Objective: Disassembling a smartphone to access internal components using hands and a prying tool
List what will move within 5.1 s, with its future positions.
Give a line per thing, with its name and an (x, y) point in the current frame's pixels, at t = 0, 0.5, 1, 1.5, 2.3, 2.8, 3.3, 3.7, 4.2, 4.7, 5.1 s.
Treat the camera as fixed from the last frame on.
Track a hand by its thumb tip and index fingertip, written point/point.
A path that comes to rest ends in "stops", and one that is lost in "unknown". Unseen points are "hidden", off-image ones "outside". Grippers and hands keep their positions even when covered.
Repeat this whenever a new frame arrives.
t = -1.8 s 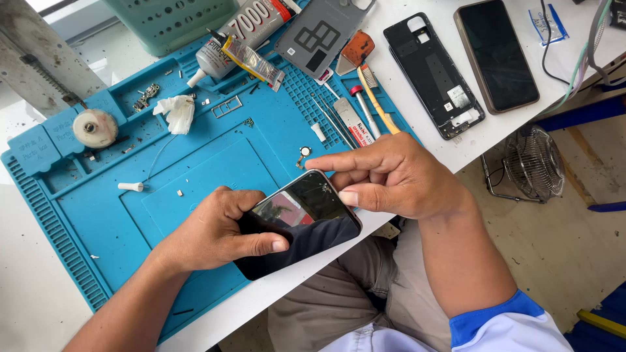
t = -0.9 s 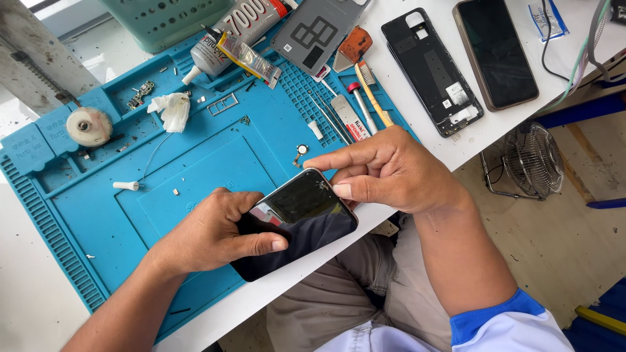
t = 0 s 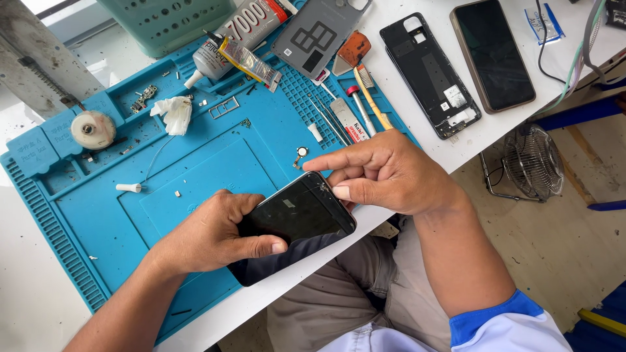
black smartphone with cracked screen: (291, 228) (288, 230) (288, 227) (286, 236) (283, 169) (220, 156) (174, 155) (167, 151) (190, 174) (207, 174) (226, 187)
left hand: (284, 247)/(259, 240) (281, 250)/(260, 240) (283, 246)/(262, 238) (287, 248)/(262, 243) (181, 163)/(237, 134) (187, 141)/(207, 128) (158, 120)/(164, 137) (169, 118)/(157, 129) (183, 150)/(167, 146) (218, 175)/(201, 151) (238, 178)/(221, 152)
right hand: (335, 192)/(306, 166) (334, 195)/(307, 167) (342, 184)/(317, 158) (333, 187)/(308, 170) (366, 123)/(346, 112) (291, 183)/(281, 156) (259, 198)/(244, 175) (250, 196)/(233, 176) (261, 220)/(241, 192) (272, 218)/(253, 182) (269, 196)/(255, 163)

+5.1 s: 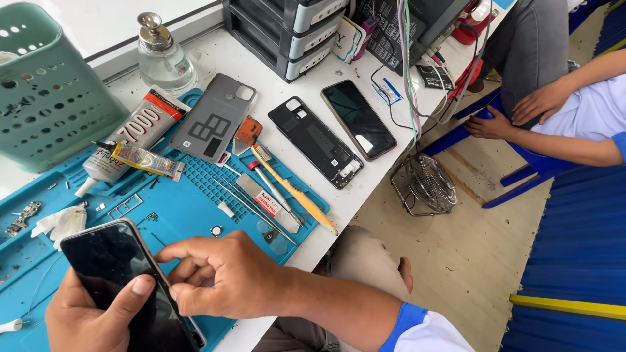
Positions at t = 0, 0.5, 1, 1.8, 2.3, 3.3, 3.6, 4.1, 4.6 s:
black smartphone with cracked screen: (132, 291) (143, 291) (149, 295) (153, 290) (155, 288) (159, 290) (159, 292) (153, 329) (142, 336)
left hand: (148, 276)/(125, 254) (166, 284)/(142, 255) (170, 286)/(148, 252) (177, 298)/(154, 259) (180, 296)/(156, 255) (184, 301)/(166, 256) (185, 305)/(167, 261) (183, 323)/(174, 279) (168, 336)/(177, 284)
right hand: (178, 289)/(160, 259) (184, 277)/(161, 218) (183, 267)/(154, 218) (186, 255)/(164, 227) (187, 251)/(168, 231) (188, 253)/(165, 229) (192, 241)/(169, 235) (199, 251)/(191, 248) (190, 262)/(182, 252)

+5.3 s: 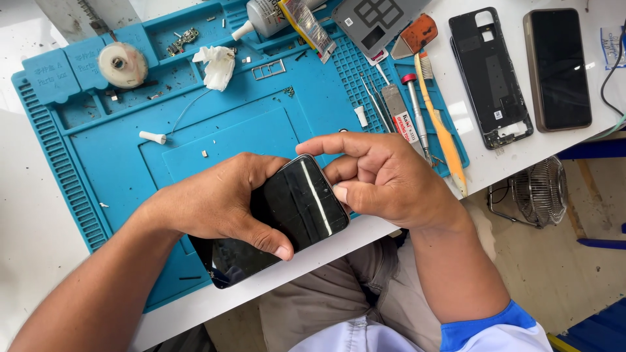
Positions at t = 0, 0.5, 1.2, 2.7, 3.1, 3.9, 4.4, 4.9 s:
black smartphone with cracked screen: (272, 221) (271, 230) (288, 208) (217, 153) (233, 148) (239, 147) (269, 168) (288, 185)
white phone back housing: hidden hidden hidden (242, 131) (296, 116) (311, 137) (344, 192) (348, 203)
small round fingerprint sensor with flex cable: (343, 131) (343, 131) (343, 131) (343, 131) (342, 137) (339, 148) (434, 110) hidden
left hand: (288, 259)/(310, 213) (286, 266)/(296, 220) (273, 223)/(287, 198) (196, 122)/(266, 100) (196, 122)/(255, 94) (207, 129)/(263, 97) (249, 157)/(309, 134) (285, 183)/(320, 172)
right hand: (334, 190)/(300, 151) (322, 189)/(296, 162) (323, 176)/(299, 169) (256, 221)/(258, 134) (328, 172)/(316, 111) (339, 148)/(349, 135) (430, 109)/(446, 88) (327, 174)/(306, 156)

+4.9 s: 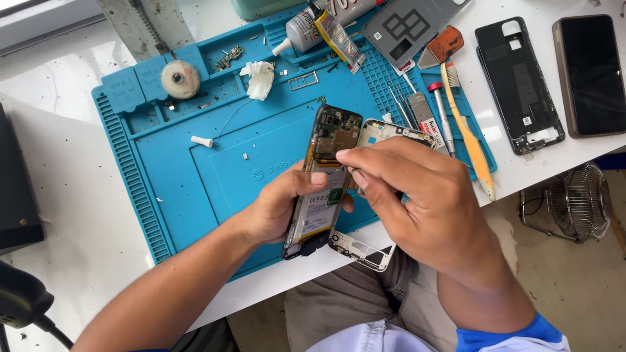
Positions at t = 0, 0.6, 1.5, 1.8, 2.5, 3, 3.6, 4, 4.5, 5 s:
black smartphone with cracked screen: (321, 183) (323, 192) (329, 194) (331, 198) (323, 199) (322, 201) (321, 202) (316, 209) (314, 189) (311, 188)
white phone back housing: (377, 200) (368, 239) (370, 242) (370, 244) (367, 245) (369, 247) (366, 241) (363, 244) stops
left hand: (320, 180)/(350, 171) (331, 187)/(363, 174) (345, 188)/(366, 174) (343, 194)/(364, 178) (334, 199)/(360, 181) (334, 201)/(355, 200) (328, 201)/(351, 190) (325, 206)/(340, 195) (315, 200)/(340, 190) (312, 199)/(334, 196)
right hand: (361, 170)/(342, 153) (340, 164)/(347, 164) (342, 169)/(348, 169) (346, 171)/(351, 172) (336, 172)/(345, 176) (333, 168)/(344, 175) (332, 169)/(341, 170) (331, 169)/(343, 167) (342, 174)/(353, 173) (345, 174)/(356, 178)

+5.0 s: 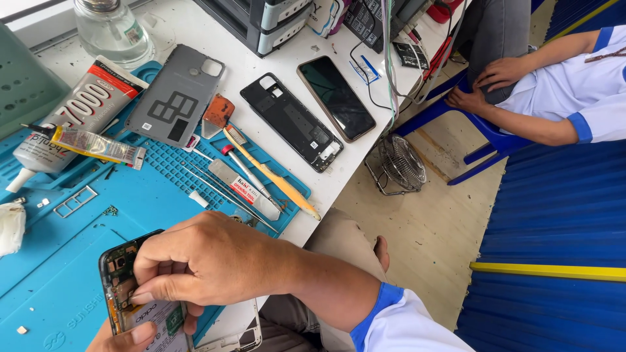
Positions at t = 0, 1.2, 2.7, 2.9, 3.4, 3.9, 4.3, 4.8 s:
white phone back housing: (230, 325) (230, 324) (231, 323) (231, 322) (231, 327) (229, 333) (230, 336) (228, 338)
left hand: (150, 317)/(186, 291) (153, 319)/(186, 291) (153, 317)/(189, 291) (153, 315)/(185, 286) (144, 311)/(180, 287) (129, 311)/(163, 270) (138, 319)/(175, 279) (142, 322)/(184, 302)
right hand: (138, 296)/(158, 290) (135, 294)/(154, 288) (143, 290)/(154, 285) (142, 291)/(154, 286) (139, 288)/(152, 279) (135, 290)/(148, 255) (133, 286)/(141, 286) (138, 289)/(141, 284)

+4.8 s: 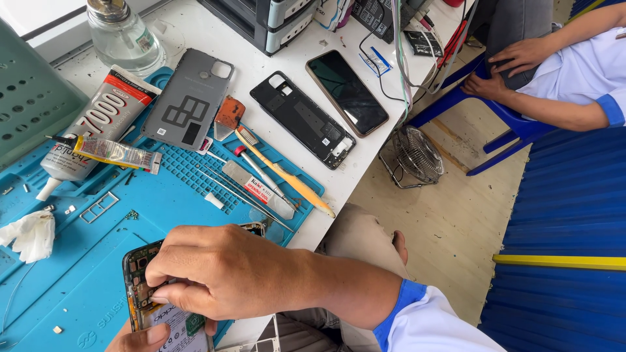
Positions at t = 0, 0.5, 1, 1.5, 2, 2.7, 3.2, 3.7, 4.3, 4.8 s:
black smartphone with cracked screen: (168, 311) (169, 309) (175, 319) (155, 326) (159, 326) (162, 325) (165, 324) (170, 332) (159, 305) (165, 307)
white phone back housing: (246, 334) (247, 332) (247, 329) (224, 343) (226, 339) (228, 334) (230, 332) (242, 332) (245, 322) (246, 320)
right hand: (156, 290)/(159, 285) (157, 287)/(159, 283) (146, 285)/(148, 282) (139, 291)/(142, 285) (139, 290)/(143, 287) (135, 292)/(141, 288) (135, 294)/(141, 289) (131, 296)/(138, 293) (146, 293)/(151, 286) (151, 290)/(156, 285)

